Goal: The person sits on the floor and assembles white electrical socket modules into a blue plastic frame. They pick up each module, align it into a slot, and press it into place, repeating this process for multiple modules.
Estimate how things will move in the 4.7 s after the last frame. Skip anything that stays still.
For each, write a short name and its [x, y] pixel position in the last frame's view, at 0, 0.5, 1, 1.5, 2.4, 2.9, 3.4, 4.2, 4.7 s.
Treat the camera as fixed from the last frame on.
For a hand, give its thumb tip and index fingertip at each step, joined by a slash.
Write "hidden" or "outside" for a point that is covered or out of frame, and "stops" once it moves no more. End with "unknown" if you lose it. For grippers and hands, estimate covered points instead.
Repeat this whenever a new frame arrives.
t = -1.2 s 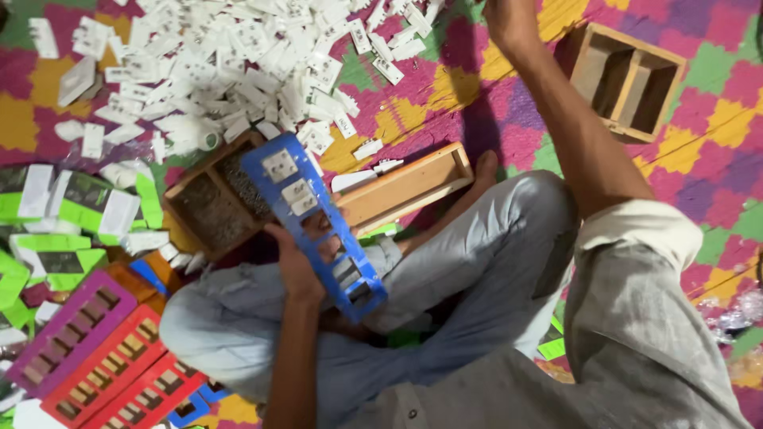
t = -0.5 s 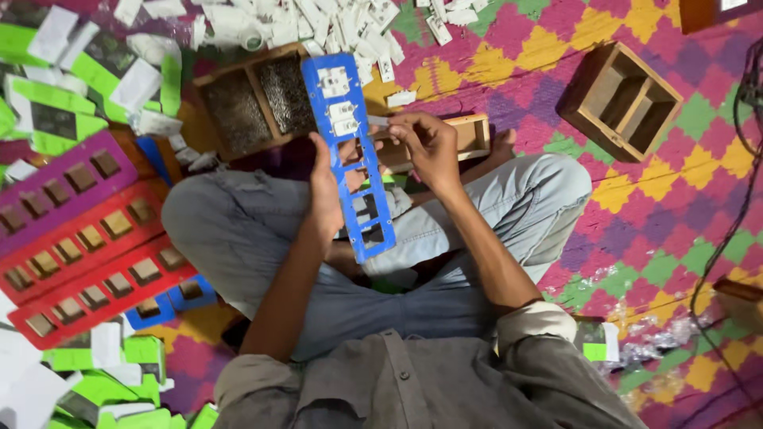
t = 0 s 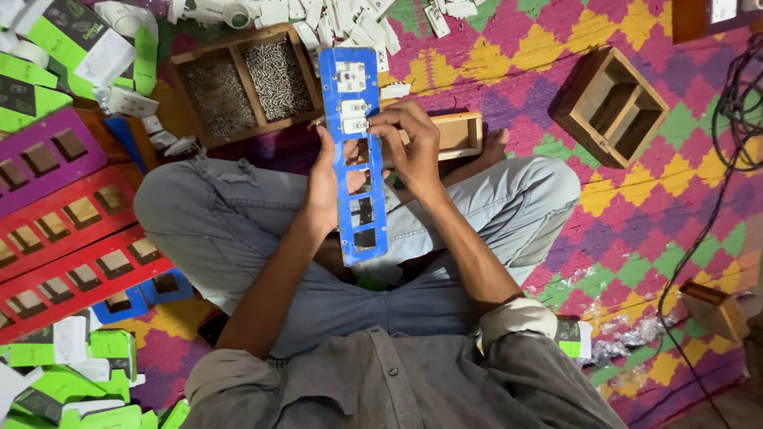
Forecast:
left hand: [317, 130]/[371, 126] [314, 129]/[368, 124] [302, 127]/[363, 120] [301, 132]/[362, 120] [303, 136]/[367, 123] [302, 136]/[363, 120] [301, 136]/[363, 118] stops
right hand: [380, 127]/[376, 122] [377, 128]/[376, 117] [371, 146]/[371, 116] [369, 151]/[367, 127] stops

